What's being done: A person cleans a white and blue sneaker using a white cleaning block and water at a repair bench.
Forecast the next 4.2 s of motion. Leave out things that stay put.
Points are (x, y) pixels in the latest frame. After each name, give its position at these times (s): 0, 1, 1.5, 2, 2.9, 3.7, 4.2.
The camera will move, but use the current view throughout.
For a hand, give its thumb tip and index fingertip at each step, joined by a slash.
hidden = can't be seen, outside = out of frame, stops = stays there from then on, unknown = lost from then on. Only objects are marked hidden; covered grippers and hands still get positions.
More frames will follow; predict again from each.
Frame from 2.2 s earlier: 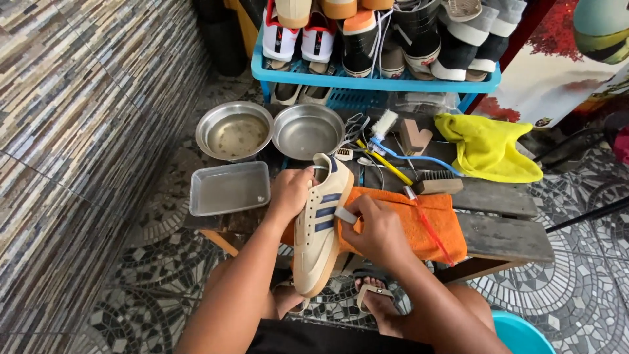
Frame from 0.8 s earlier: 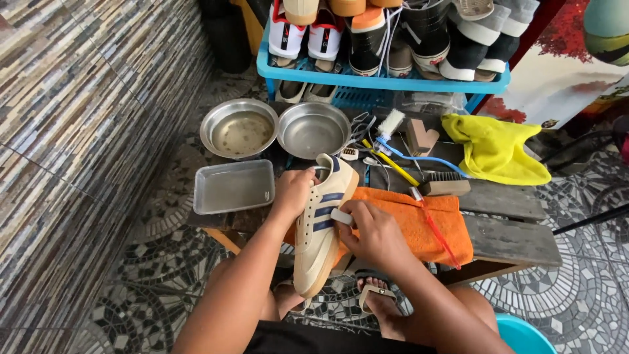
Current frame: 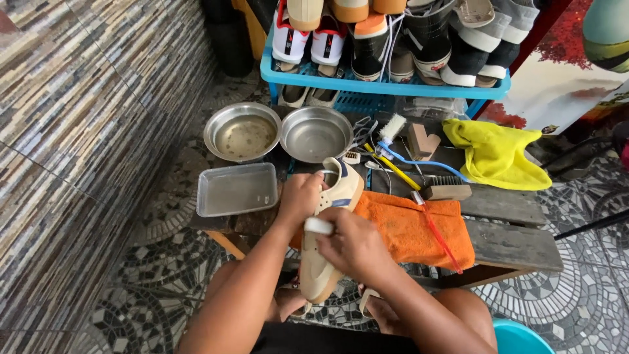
white cleaning block: (318, 226) (346, 221) (330, 225) (342, 206) (370, 179) (366, 174) (374, 171)
right hand: (319, 237)/(324, 219) (350, 229)/(350, 215) (336, 232)/(334, 221) (346, 218)/(347, 194) (369, 186)/(374, 183) (367, 178)/(373, 175) (378, 168)/(380, 161)

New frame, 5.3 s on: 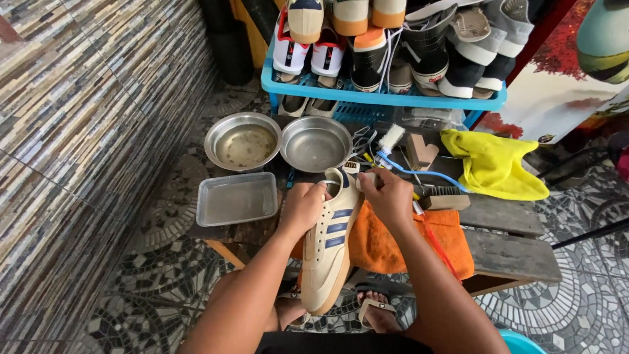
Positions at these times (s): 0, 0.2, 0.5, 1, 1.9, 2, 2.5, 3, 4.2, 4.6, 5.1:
white cleaning block: (367, 180) (364, 191) (364, 181) (360, 198) (364, 191) (358, 196) (355, 197) (351, 200) (369, 180) (369, 183) (368, 191)
left hand: (325, 184)/(332, 202) (325, 184)/(331, 202) (324, 186)/(330, 202) (325, 186)/(332, 203) (330, 183)/(334, 203) (329, 182)/(334, 203) (332, 183)/(335, 205) (332, 186)/(339, 206) (342, 187)/(346, 208) (341, 186)/(346, 208) (337, 186)/(341, 206)
right hand: (364, 177)/(368, 172) (355, 194)/(365, 188) (361, 178)/(365, 174) (358, 198)/(362, 190) (359, 195)/(364, 184) (353, 203)/(358, 189) (343, 205)/(352, 192) (341, 206)/(348, 193) (358, 185)/(373, 184) (355, 190)/(371, 186) (354, 198)/(365, 199)

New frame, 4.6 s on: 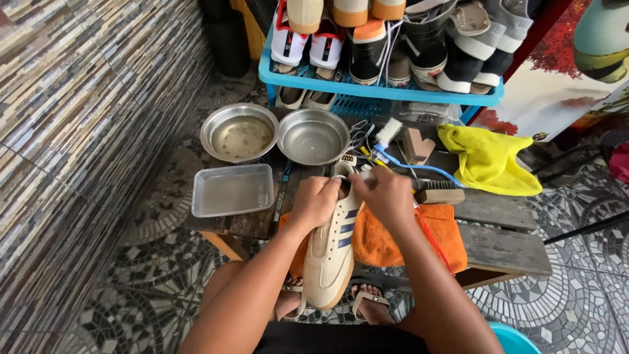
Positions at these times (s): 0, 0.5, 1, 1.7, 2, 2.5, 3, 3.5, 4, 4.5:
white cleaning block: (366, 176) (365, 184) (360, 196) (370, 184) (366, 193) (369, 190) (370, 190) (358, 195) stops
right hand: (352, 182)/(368, 179) (351, 190)/(361, 192) (347, 194)/(356, 190) (358, 182)/(366, 179) (354, 191)/(363, 185) (360, 187)/(365, 183) (363, 187)/(370, 181) (353, 196)/(357, 183) (360, 202)/(362, 183) (358, 199)/(364, 180)

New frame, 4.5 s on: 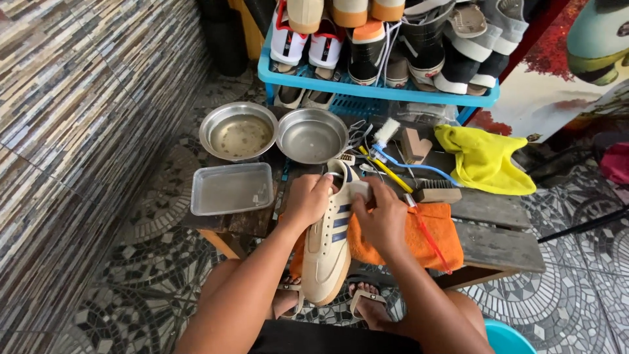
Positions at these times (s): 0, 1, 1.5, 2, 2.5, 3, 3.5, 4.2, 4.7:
white cleaning block: (360, 190) (377, 176) (344, 193) (347, 189) (348, 191) (346, 195) (341, 197) (359, 181) (344, 190)
right hand: (358, 198)/(364, 179) (380, 185)/(381, 167) (344, 202)/(346, 190) (349, 195)/(349, 185) (352, 198)/(354, 186) (348, 203)/(351, 191) (343, 205)/(346, 195) (362, 191)/(367, 183) (346, 197)/(352, 189)

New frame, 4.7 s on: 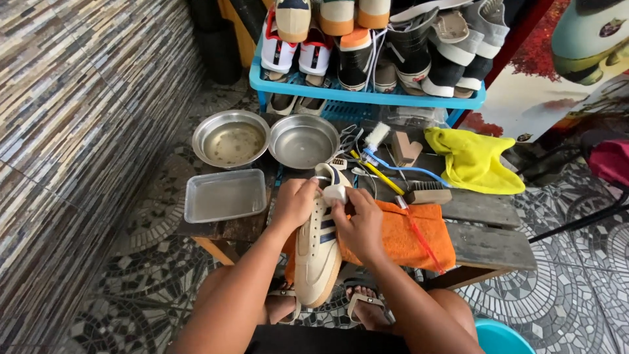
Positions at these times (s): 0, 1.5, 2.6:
white cleaning block: (334, 194) (345, 189) (348, 164)
right hand: (336, 201)/(342, 192) (345, 190)/(348, 184) (345, 165)/(352, 175)

